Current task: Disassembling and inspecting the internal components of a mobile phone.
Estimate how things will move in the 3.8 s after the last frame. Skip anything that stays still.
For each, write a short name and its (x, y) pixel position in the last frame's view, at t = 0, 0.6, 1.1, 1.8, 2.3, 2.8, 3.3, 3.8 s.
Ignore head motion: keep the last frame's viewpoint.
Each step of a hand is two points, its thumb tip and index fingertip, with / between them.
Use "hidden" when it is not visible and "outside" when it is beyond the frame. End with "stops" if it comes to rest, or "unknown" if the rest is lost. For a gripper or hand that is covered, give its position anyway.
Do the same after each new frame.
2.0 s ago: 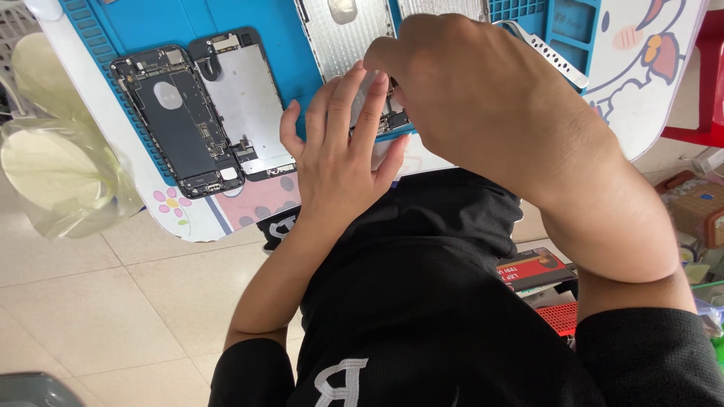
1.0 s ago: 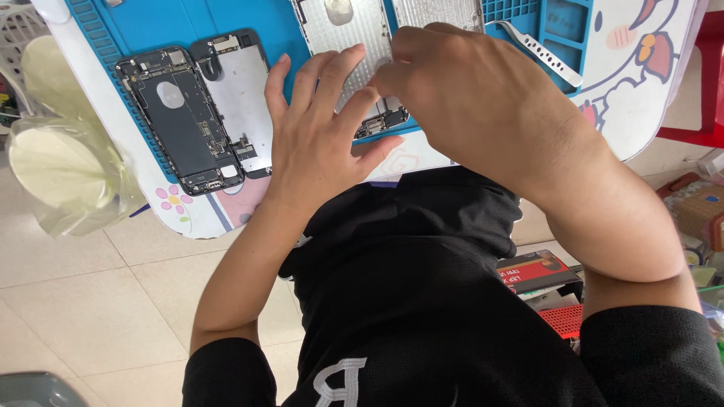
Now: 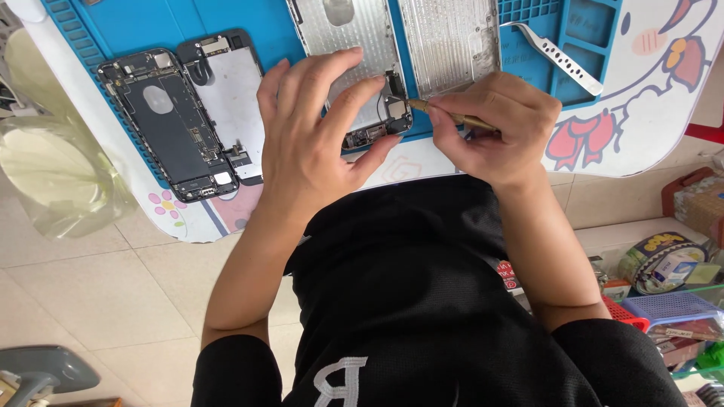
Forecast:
left hand: (395, 142)/(376, 83) (392, 143)/(378, 86) (392, 142)/(376, 90) (392, 141)/(370, 80) (392, 135)/(363, 104) (373, 117)/(367, 114) (371, 124)/(364, 124) (371, 123)/(362, 123)

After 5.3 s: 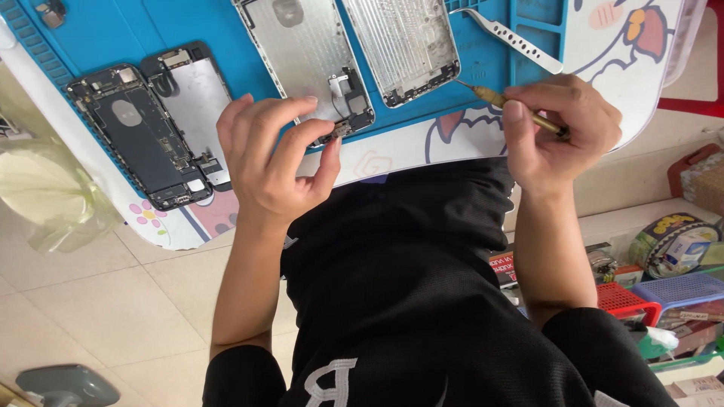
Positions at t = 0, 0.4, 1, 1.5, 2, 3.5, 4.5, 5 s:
gold precision screwdriver: (515, 110) (529, 106) (526, 100) (536, 98) (540, 101) (532, 106) stops
left hand: (336, 135)/(324, 129) (432, 143)/(440, 117) (470, 122)/(473, 58) (470, 119)/(479, 60) (485, 69)/(475, 68) (337, 112)/(330, 111) (331, 135)/(349, 108) (331, 134)/(357, 106)
right hand: (513, 96)/(520, 96) (523, 93)/(532, 91) (516, 89)/(528, 83) (532, 86)/(539, 88) (535, 87)/(544, 88) (529, 94)/(536, 93) (531, 93)/(539, 96) (545, 94)/(542, 94)

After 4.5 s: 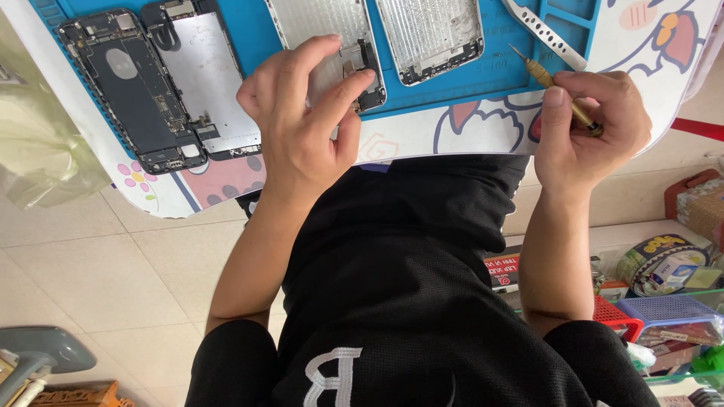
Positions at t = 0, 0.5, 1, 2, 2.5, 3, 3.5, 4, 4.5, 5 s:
gold precision screwdriver: (559, 94) (562, 90) (602, 81) (516, 71) (534, 67) (472, 93) (393, 93) (396, 88) (422, 86) (425, 85)
left hand: (343, 105)/(368, 75) (344, 103)/(375, 73) (348, 102)/(367, 79) (341, 106)/(357, 84) (344, 102)/(354, 83) (339, 109)/(351, 86) (329, 109)/(344, 94) (333, 109)/(343, 89) (339, 106)/(350, 90) (341, 103)/(356, 84)
right hand: (559, 82)/(567, 85) (576, 82)/(571, 83) (551, 93)/(583, 80) (527, 62)/(525, 62) (516, 57)/(525, 44) (469, 83)/(468, 73) (390, 85)/(391, 75) (389, 80)/(390, 70) (417, 81)/(408, 70) (423, 81)/(409, 69)

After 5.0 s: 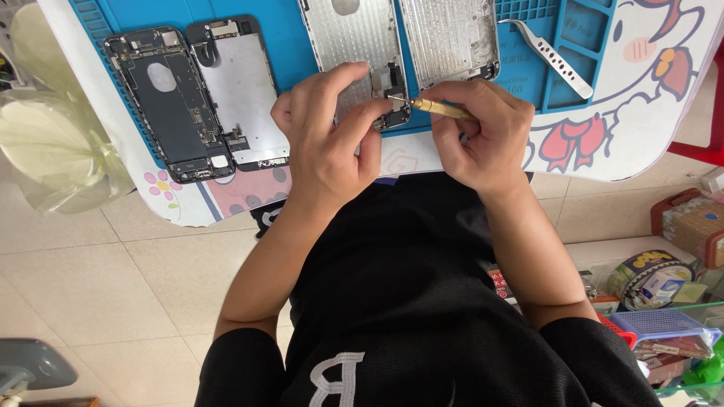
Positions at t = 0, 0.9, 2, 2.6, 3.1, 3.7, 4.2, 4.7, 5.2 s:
gold precision screwdriver: (446, 110) (420, 118) (442, 108) (463, 111) (469, 112) (457, 122) (451, 131) (439, 151) hidden
left hand: (370, 123)/(387, 107) (369, 124)/(386, 110) outside (379, 175)/(390, 171) (383, 160)/(388, 159) (382, 154)/(388, 147) stops
right hand: (443, 106)/(433, 95) (422, 122)/(412, 102) (431, 110)/(444, 95) (444, 110)/(456, 97) (453, 107)/(451, 103) (433, 120)/(442, 115) (414, 138)/(433, 110) (411, 148)/(427, 142) (420, 122)/(444, 112)

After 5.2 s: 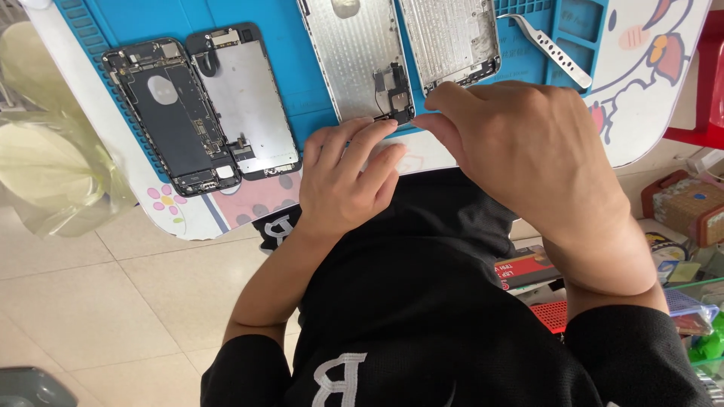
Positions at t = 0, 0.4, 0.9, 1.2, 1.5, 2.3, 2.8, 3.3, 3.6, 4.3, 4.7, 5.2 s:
gold precision screwdriver: hidden hidden hidden hidden hidden (445, 121) (486, 109) (480, 112) (470, 113) (472, 109) (461, 108) (447, 105)
left hand: (386, 157)/(395, 144) (386, 155)/(394, 142) (385, 159)/(394, 147) (384, 158)/(393, 148) (387, 158)/(395, 147) (387, 156)/(396, 145) (386, 155)/(395, 144) (383, 151)/(393, 143) (384, 152)/(394, 143) (373, 153)/(387, 138) (383, 162)/(369, 127) (394, 158)/(371, 121)
right hand: (425, 121)/(449, 110) (430, 137)/(394, 106) (420, 151)/(416, 107) (440, 135)/(408, 104) (433, 136)/(405, 104) (436, 124)/(451, 115) (470, 111)/(476, 101) (466, 109)/(474, 102) (454, 111)/(462, 101) (458, 107)/(465, 103) (464, 106)/(450, 98) (441, 106)/(434, 100)

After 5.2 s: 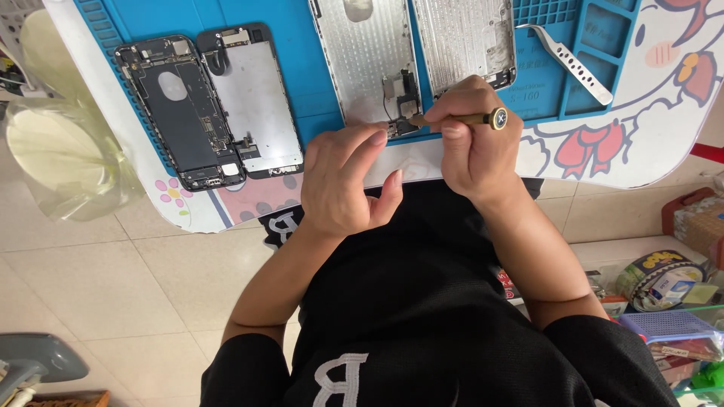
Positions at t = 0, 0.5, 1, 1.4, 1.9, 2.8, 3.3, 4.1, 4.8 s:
gold precision screwdriver: (452, 119) (452, 117) (451, 122) (448, 125) (424, 151) (405, 124) (407, 128) (436, 130) (466, 128)
left hand: (397, 168)/(374, 132) (398, 163)/(378, 129) (398, 162)/(387, 125) (397, 162)/(390, 123) (394, 162)/(382, 125) stops
right hand: (446, 120)/(440, 112) (442, 114)/(438, 112) (441, 122)/(436, 114) (435, 125)/(436, 115) (392, 156)/(397, 136) (407, 135)/(428, 117) (408, 134)/(409, 123) (405, 135)/(420, 113) (469, 133)/(475, 114)

